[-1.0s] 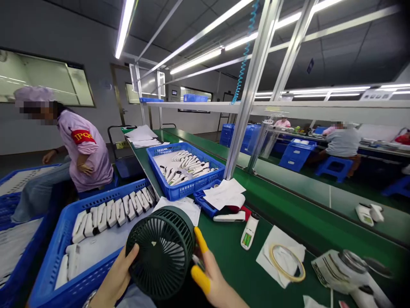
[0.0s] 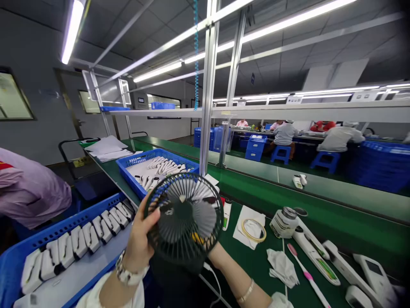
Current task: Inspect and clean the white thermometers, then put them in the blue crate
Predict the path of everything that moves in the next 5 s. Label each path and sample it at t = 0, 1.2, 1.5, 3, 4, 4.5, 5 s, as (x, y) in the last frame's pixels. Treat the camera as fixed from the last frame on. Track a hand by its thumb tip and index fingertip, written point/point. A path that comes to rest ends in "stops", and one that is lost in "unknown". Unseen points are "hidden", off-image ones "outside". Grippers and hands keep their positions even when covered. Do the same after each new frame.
dark green desk fan: (183, 235) (199, 210) (198, 207) (199, 208) (188, 159) (199, 167) (199, 171)
left hand: (160, 208)/(154, 192) (190, 194)/(178, 176) (190, 184)/(180, 170) (189, 189)/(178, 173) (181, 145)/(171, 135) (194, 152)/(186, 143) (191, 156)/(184, 148)
right hand: (193, 226)/(190, 220) (221, 241)/(211, 231) (220, 245)/(208, 233) (223, 248)/(210, 233) (221, 230)/(221, 223) unknown

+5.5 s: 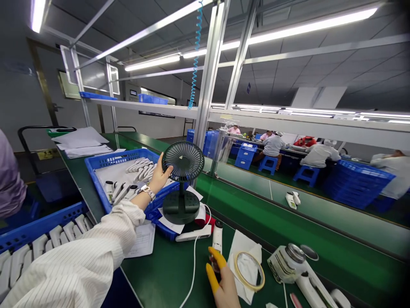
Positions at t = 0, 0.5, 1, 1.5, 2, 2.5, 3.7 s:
dark green desk fan: (182, 181) (180, 180) (180, 176) (177, 173) stops
left hand: (172, 166)/(163, 152) (171, 169)/(164, 154) (158, 176)/(151, 163) outside outside outside (219, 280)/(217, 283)
right hand: (208, 263)/(208, 248) (180, 218)/(179, 213) (184, 216)/(187, 204) (205, 281)/(211, 260) outside outside/(174, 307) outside

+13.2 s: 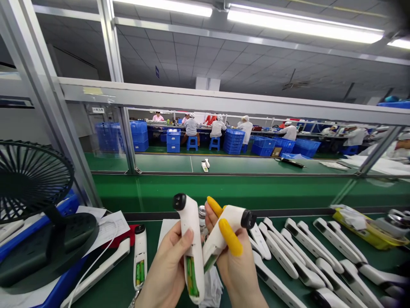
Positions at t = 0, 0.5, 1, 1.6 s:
white infrared thermometer: (221, 238) (215, 244) stops
left hand: (197, 225)/(195, 215) (196, 233)/(192, 208) (194, 231)/(191, 209) (194, 230)/(187, 207)
right hand: (221, 219)/(219, 206) (221, 215)/(213, 205) (221, 215)/(212, 199) (219, 217)/(213, 205)

